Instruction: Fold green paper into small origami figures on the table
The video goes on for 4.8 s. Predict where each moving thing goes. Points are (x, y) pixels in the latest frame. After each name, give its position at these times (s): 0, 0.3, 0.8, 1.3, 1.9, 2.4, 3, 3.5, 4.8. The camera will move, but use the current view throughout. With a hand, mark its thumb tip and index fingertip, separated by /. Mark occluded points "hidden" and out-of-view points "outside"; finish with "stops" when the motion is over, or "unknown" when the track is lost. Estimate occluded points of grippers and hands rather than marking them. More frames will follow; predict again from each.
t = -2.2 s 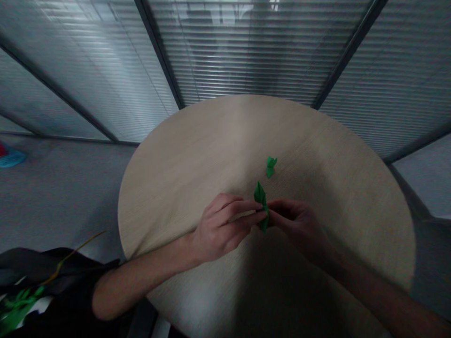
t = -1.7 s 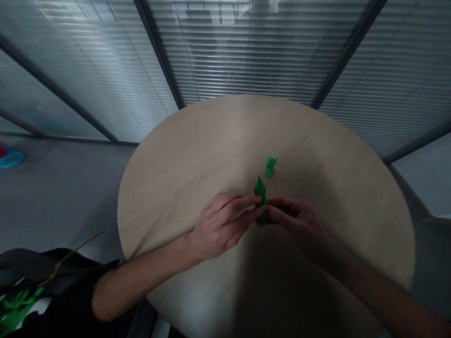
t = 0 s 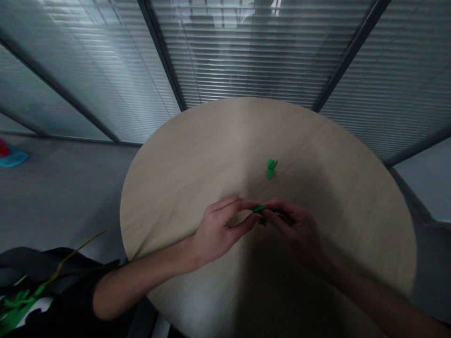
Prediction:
left hand: (258, 218)/(260, 209) (258, 214)/(260, 210) (256, 203)/(256, 208) (259, 209)/(259, 210) (259, 209)/(254, 209) (260, 214)/(255, 213) (262, 219)/(259, 217) (268, 224)/(263, 224) (269, 225)/(267, 237)

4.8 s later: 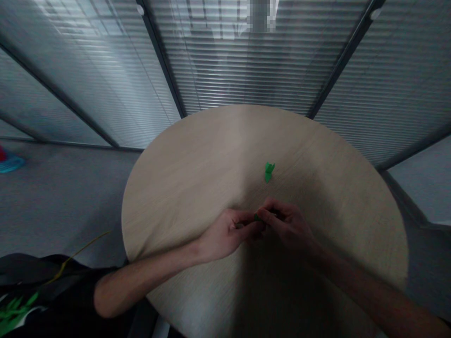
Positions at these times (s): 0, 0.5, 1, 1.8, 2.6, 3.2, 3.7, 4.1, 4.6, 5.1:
green origami paper figure: (257, 218) (255, 212) (253, 207) (254, 205) (257, 204) (257, 207) (255, 206) (256, 207) stops
left hand: (266, 224)/(265, 236) (259, 217)/(251, 229) (256, 211)/(247, 218) (254, 208)/(248, 215) (250, 207)/(252, 207) (250, 209)/(254, 208) (252, 207)/(253, 208) (252, 210)/(252, 209) (250, 210)/(255, 206) (253, 211)/(255, 203)
right hand: (257, 210)/(261, 220) (257, 210)/(259, 213) (256, 211)/(259, 223) (258, 209)/(254, 224) (259, 211)/(252, 206) (259, 215)/(251, 209) (265, 207)/(251, 212) (263, 211)/(254, 206) (263, 214)/(255, 206) (263, 209)/(253, 210)

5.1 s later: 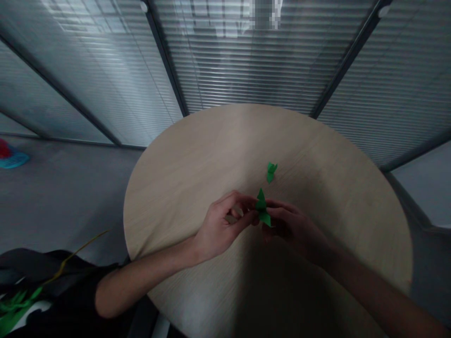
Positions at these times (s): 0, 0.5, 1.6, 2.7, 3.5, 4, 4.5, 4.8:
left hand: (256, 212)/(257, 204) (256, 215)/(258, 208) (259, 210)/(256, 212) (257, 212)/(256, 211) (256, 215)/(256, 214) (255, 214)/(253, 217) (255, 214)/(256, 212) (254, 215)/(254, 210)
right hand: (266, 210)/(256, 211) (265, 208)/(262, 219) (264, 209)/(265, 209) (263, 209)/(261, 214) stops

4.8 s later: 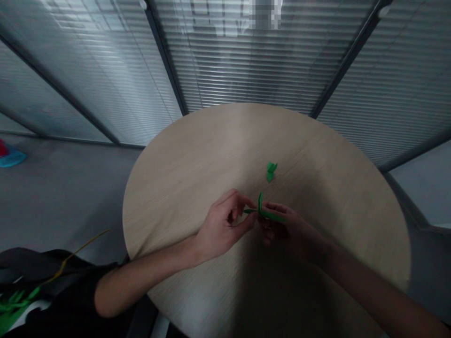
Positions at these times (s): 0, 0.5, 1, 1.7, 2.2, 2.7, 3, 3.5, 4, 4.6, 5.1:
green origami paper figure: (264, 212) (262, 211) (261, 209) (262, 211) (261, 219) (261, 220) (260, 220) (258, 220) (258, 221) stops
left hand: (254, 214)/(254, 209) (257, 220)/(254, 212) (255, 217)/(255, 211) (258, 221)/(254, 217) (257, 209)/(258, 205) (256, 208)/(258, 203) (257, 208)/(258, 203) (253, 207)/(255, 203) (253, 210)/(250, 205) (253, 216)/(246, 211) (250, 216)/(245, 217)
right hand: (261, 210)/(260, 215) (259, 211)/(259, 215) (262, 211)/(261, 214) (264, 209)/(261, 213) (261, 215)/(257, 220) (260, 214)/(256, 221) (260, 215)/(255, 221) (259, 215)/(254, 218) (258, 215)/(254, 219) (257, 222)/(254, 225) (257, 220)/(256, 223)

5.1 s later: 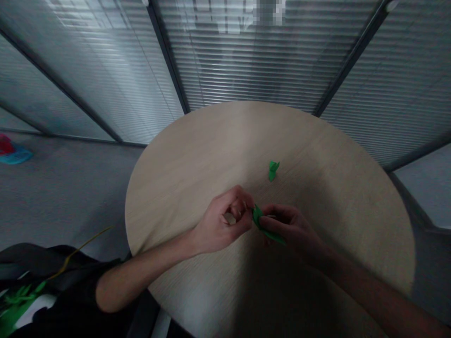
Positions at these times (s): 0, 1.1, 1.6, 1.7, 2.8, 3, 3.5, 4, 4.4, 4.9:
green origami paper figure: (261, 223) (263, 215) stops
left hand: (252, 215)/(247, 216) (248, 209)/(255, 210) (253, 209)/(252, 212) (254, 211)/(254, 212) (256, 213)/(252, 213) (256, 214)/(254, 213) (256, 213)/(251, 210) (254, 213)/(255, 207) (256, 215)/(260, 207) (253, 213)/(257, 210)

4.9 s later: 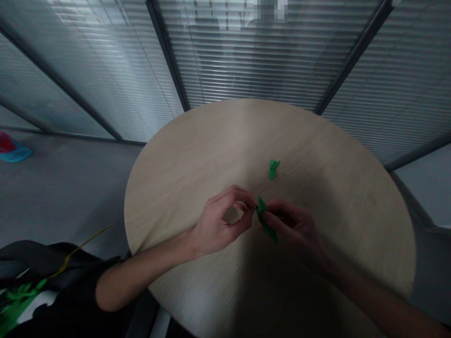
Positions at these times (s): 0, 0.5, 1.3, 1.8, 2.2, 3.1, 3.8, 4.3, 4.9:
left hand: (253, 212)/(258, 209) (252, 211)/(254, 210) (258, 212)/(253, 208) (258, 208)/(253, 208) (255, 210)/(255, 210) (253, 196)/(254, 197) (257, 204)/(252, 207) (255, 196)/(256, 204) (263, 219)/(259, 205)
right hand: (262, 213)/(261, 216) (260, 213)/(259, 216) (262, 214)/(259, 214) (262, 213)/(259, 214) (262, 213)/(260, 214) (262, 210)/(261, 213) (260, 212)/(256, 214) (261, 211)/(257, 212) (265, 205)/(264, 205)

